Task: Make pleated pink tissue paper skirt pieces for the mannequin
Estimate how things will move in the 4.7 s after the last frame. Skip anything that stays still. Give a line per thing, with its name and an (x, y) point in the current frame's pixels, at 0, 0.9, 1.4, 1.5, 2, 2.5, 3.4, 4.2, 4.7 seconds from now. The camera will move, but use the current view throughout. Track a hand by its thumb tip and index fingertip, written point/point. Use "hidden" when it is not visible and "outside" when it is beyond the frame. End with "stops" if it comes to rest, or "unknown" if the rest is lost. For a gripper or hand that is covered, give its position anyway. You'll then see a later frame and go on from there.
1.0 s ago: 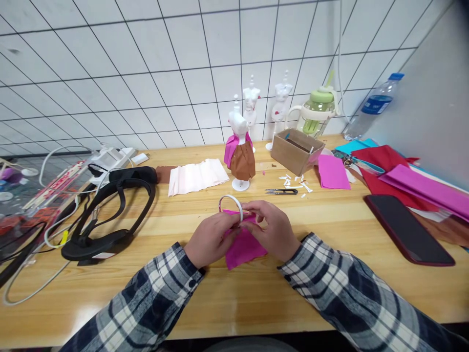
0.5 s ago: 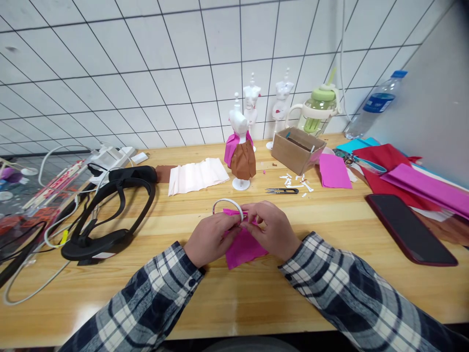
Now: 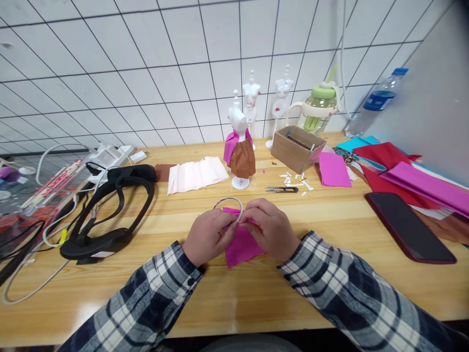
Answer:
thin white tape roll: (228, 213) (211, 199) stops
small piece of double-sided tape: hidden (247, 212) (241, 218) (241, 219) (241, 218) (242, 219) (238, 220) (238, 222) (243, 222)
left hand: (236, 224)/(237, 227) (217, 203)/(215, 193) (241, 222)/(243, 223) (241, 225)/(243, 226) (241, 221)/(248, 220) (240, 225)/(244, 223) (236, 220)/(235, 225) (236, 223)/(237, 229) (241, 225)/(246, 226)
right hand: (242, 222)/(242, 224) (247, 212)/(248, 216) (243, 219)/(245, 221) (242, 221)/(243, 221) (246, 218)/(242, 216) (245, 219)/(244, 222) (240, 222)/(236, 222) (241, 225)/(238, 225) (250, 211)/(256, 212)

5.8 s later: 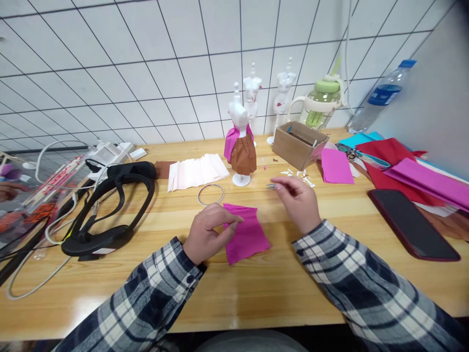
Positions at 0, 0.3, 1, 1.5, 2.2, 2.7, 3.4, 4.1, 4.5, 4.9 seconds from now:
pleated pink tissue paper: (246, 235) (246, 235) (246, 235) (244, 244) (243, 244) (242, 244) (240, 244) (242, 244) (241, 246) (245, 245)
left hand: (238, 221)/(243, 223) (237, 222)/(243, 223) (234, 214)/(238, 208) (244, 225)/(244, 209) (241, 222)/(241, 224) (243, 221)/(243, 222) (242, 218)/(241, 223) (243, 218)/(242, 222) (242, 219)/(241, 223) (241, 218)/(244, 214)
right hand: (276, 185)/(270, 182) (242, 221)/(238, 216) (261, 205)/(253, 184) (250, 217)/(243, 190) (249, 222)/(243, 192) (249, 217)/(243, 218) (247, 222)/(238, 224) (244, 221)/(242, 219) (246, 219)/(242, 216) (251, 216)/(248, 217)

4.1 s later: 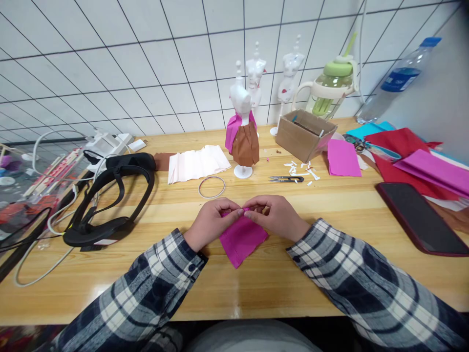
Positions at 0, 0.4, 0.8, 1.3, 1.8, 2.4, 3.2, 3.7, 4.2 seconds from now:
left hand: (244, 211)/(243, 215) (243, 211)/(242, 215) (242, 211)/(245, 207) (234, 211)/(235, 213) (235, 213)/(234, 214) (235, 212)/(236, 214) (232, 216)/(242, 217) (231, 223)/(242, 221) (209, 195)/(220, 189)
right hand: (245, 214)/(243, 212) (248, 211)/(243, 209) (252, 209)/(249, 209) (254, 208)/(249, 197) (260, 215)/(250, 196) (261, 210)/(255, 207) (263, 213)/(264, 219) (256, 212)/(254, 213) (258, 206)/(258, 207)

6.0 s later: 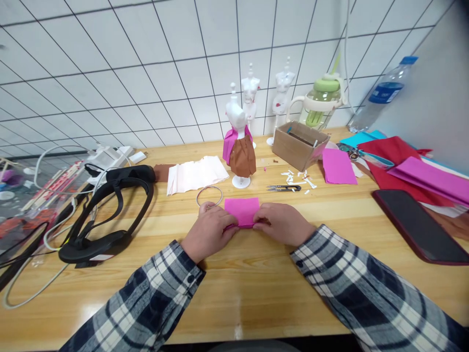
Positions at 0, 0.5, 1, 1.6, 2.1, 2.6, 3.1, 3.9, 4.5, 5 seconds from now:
pleated pink tissue paper: (242, 212) (243, 212) (242, 213) (244, 214) (244, 214) (244, 211) (243, 213) (240, 248) (245, 239) (246, 239)
left hand: (238, 228)/(237, 229) (233, 226)/(229, 227) (232, 223)/(230, 227) (232, 222)/(224, 226) (234, 224)/(239, 227) (233, 223)/(237, 225) (235, 220)/(234, 216) (235, 234)/(232, 239) (237, 222)/(237, 220) (233, 222)/(235, 223)
right hand: (255, 226)/(255, 225) (256, 222)/(257, 225) (256, 220)/(261, 224) (256, 219)/(262, 224) (255, 222)/(261, 224) (255, 226)/(252, 217) (255, 219)/(254, 219) (255, 216)/(250, 229) (252, 218)/(252, 220) (251, 222)/(250, 217)

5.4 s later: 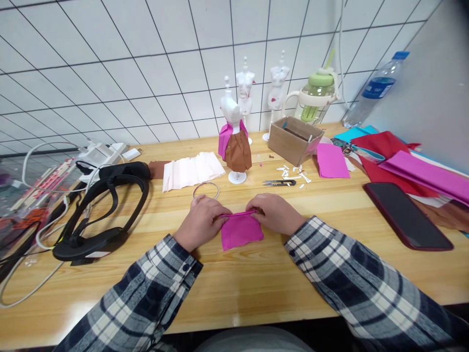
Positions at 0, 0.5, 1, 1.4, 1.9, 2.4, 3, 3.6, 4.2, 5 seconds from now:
thin white tape roll: (206, 193) (206, 193) (206, 193) (206, 193) (203, 192) (226, 208) (225, 210) (223, 206) (185, 185) (200, 191)
small piece of double-sided tape: hidden hidden hidden hidden hidden hidden hidden hidden (249, 207) (237, 219)
left hand: (227, 217)/(232, 217) (224, 221)/(233, 224) (221, 222)/(232, 223) (217, 207)/(224, 201) (206, 200)/(203, 203) (235, 228)/(250, 220) (237, 228)/(247, 218) (233, 222)/(238, 224) (199, 195)/(203, 197) (236, 223)/(240, 226)
right hand: (253, 213)/(249, 213) (260, 215)/(253, 221) (260, 209)/(249, 211) (258, 202)/(248, 201) (252, 206)/(248, 198) (234, 226)/(230, 203) (236, 223)/(240, 220) (239, 219)/(240, 219) (251, 206)/(251, 210) (237, 219)/(241, 220)

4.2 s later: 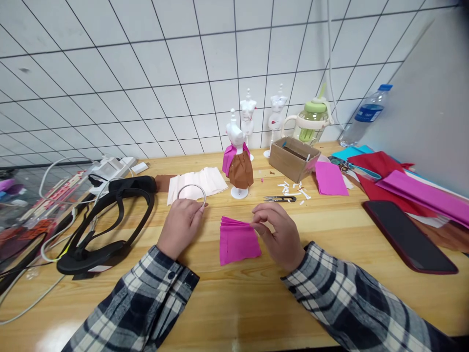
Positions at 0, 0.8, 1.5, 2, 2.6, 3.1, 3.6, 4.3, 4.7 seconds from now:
thin white tape roll: (191, 200) (206, 207) stops
small piece of double-sided tape: (251, 224) (240, 235) (241, 226) (242, 228) (236, 234) (238, 232) (235, 237) stops
left hand: (204, 209)/(206, 212) (239, 239)/(242, 242) (239, 237)/(248, 235) (241, 239)/(248, 234) (236, 236)/(237, 240) (239, 236)/(244, 237) (237, 239)/(239, 242) (238, 239)/(242, 241) (237, 240)/(241, 244)
right hand: (254, 222)/(254, 227) (239, 235)/(244, 236) (245, 231)/(241, 230) (247, 230)/(244, 232) (240, 237)/(235, 235) (244, 234)/(238, 232) (242, 239)/(235, 239) (242, 239)/(238, 238) (243, 238)/(242, 241)

